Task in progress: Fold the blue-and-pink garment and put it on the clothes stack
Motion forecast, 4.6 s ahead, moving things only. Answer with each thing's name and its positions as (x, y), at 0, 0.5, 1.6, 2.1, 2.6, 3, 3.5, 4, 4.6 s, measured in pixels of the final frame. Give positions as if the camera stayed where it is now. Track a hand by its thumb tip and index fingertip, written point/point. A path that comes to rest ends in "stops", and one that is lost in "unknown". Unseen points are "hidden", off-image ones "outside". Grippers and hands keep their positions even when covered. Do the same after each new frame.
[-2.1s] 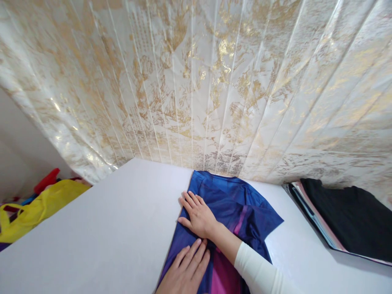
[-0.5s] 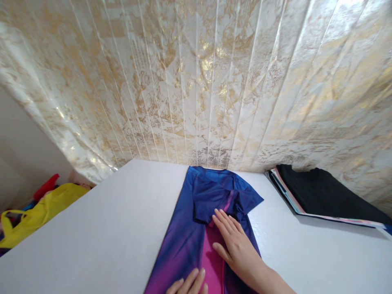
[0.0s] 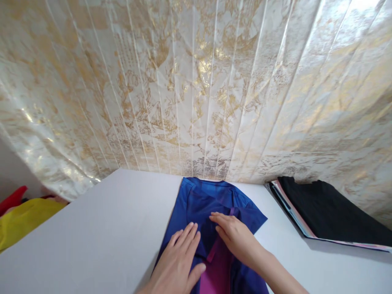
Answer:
blue-and-pink shirt: (214, 240) (212, 231) (211, 232) (211, 232) (212, 232) (212, 232) (210, 231) stops
left hand: (202, 263)/(205, 234) (208, 250)/(212, 223) (214, 259)/(208, 221) (202, 234)/(203, 219) (184, 212)/(184, 205) (183, 214)/(187, 208) (197, 213)/(216, 212) (202, 204)/(208, 195) (201, 205)/(206, 192)
right hand: (217, 227)/(207, 218) (206, 209)/(204, 195) (223, 208)/(222, 202) (217, 199)/(213, 192) (216, 214)/(207, 214) (207, 225)/(197, 227) (210, 226)/(214, 243) (200, 269)/(200, 252) (206, 247)/(198, 246)

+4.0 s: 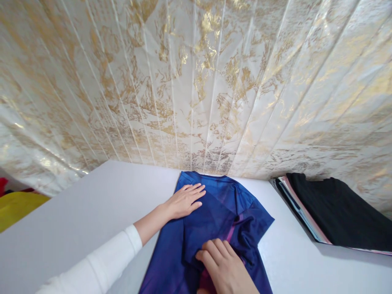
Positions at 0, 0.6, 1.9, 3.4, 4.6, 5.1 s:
left hand: (201, 203)/(208, 193) (200, 205)/(206, 190) (179, 259)/(193, 231) (179, 273)/(190, 260) (192, 288)/(202, 269) outside/(204, 278)
right hand: (199, 282)/(199, 262) (205, 257)/(196, 255) (196, 268)/(191, 251) (198, 250)/(190, 229) (192, 233)/(185, 213) (184, 226)/(184, 203)

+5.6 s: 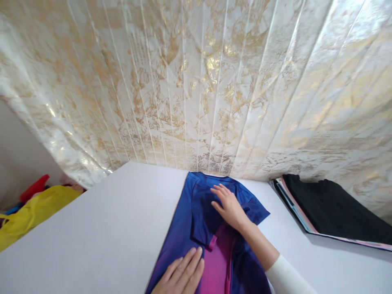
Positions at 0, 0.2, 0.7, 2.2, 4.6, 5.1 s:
blue-and-pink shirt: (213, 237) (216, 236) (218, 229) (212, 222) (210, 235) (210, 238)
left hand: (194, 276)/(206, 256) (209, 240)/(218, 223) (228, 220)/(230, 206) (197, 202)/(202, 184) unknown
right hand: (216, 201)/(213, 190) (244, 199)/(239, 194) (262, 198)/(259, 198) (234, 179)/(226, 177) (230, 187)/(230, 185) (233, 183)/(232, 181)

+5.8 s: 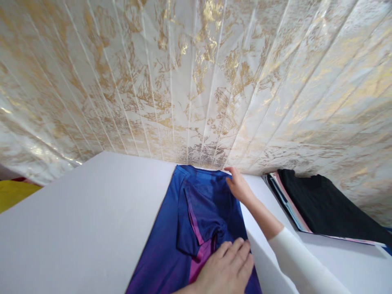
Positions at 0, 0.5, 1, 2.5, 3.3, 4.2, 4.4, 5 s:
blue-and-pink shirt: (199, 234) (200, 225) (199, 222) (201, 230) stops
left hand: outside/(252, 258) (245, 268)/(249, 258) (255, 266)/(246, 229) (199, 219)/(215, 203) (219, 217)/(211, 222) (220, 213)/(216, 231) (216, 233)/(218, 234) (212, 227)/(215, 229)
right hand: (227, 178)/(222, 171) (233, 185)/(227, 177) (228, 176)/(224, 176) (225, 212)/(226, 215) (231, 233)/(220, 215) (229, 241)/(218, 221) (232, 249)/(221, 237) (233, 243)/(228, 237)

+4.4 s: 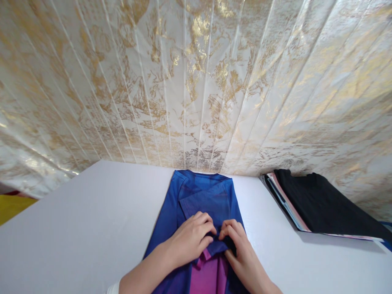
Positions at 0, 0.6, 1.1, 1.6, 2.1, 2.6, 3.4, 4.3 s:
blue-and-pink shirt: (200, 237) (200, 237) (199, 238) (198, 237) (198, 235) (198, 236) (200, 229) (198, 226)
left hand: (214, 238)/(217, 239) (211, 232)/(214, 234) (214, 239)/(215, 241) (228, 287)/(224, 250) (222, 278)/(227, 265) (218, 274)/(224, 254) (234, 250)/(237, 227) (241, 266)/(242, 238)
right hand: (232, 254)/(220, 242) (232, 248)/(227, 241) (237, 261)/(224, 261) (239, 256)/(224, 250) (208, 221)/(205, 203) (207, 214)/(207, 196) (237, 184)/(232, 175) (211, 184)/(209, 186)

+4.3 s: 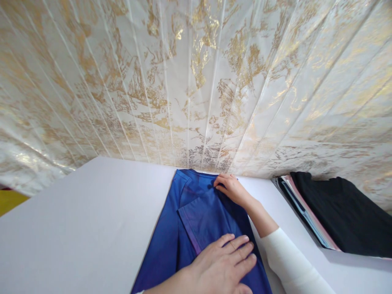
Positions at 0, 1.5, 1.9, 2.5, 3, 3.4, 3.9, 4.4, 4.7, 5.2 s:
blue-and-pink shirt: (202, 237) (202, 239) (204, 248) stops
left hand: outside/(256, 257) outside/(234, 241) (217, 258)/(222, 230) (173, 223)/(195, 211) (217, 267)/(233, 262) (210, 263)/(228, 249) (218, 251)/(226, 244) (225, 262)/(227, 247) (229, 275)/(233, 244) outside/(235, 270)
right hand: (218, 186)/(215, 189) (230, 200)/(229, 185) (254, 284)/(233, 258) (232, 258)/(229, 265) (259, 252)/(246, 253) (258, 263)/(234, 256) (261, 266)/(236, 263) (257, 264)/(237, 266) (253, 257)/(238, 256) (253, 252)/(236, 244)

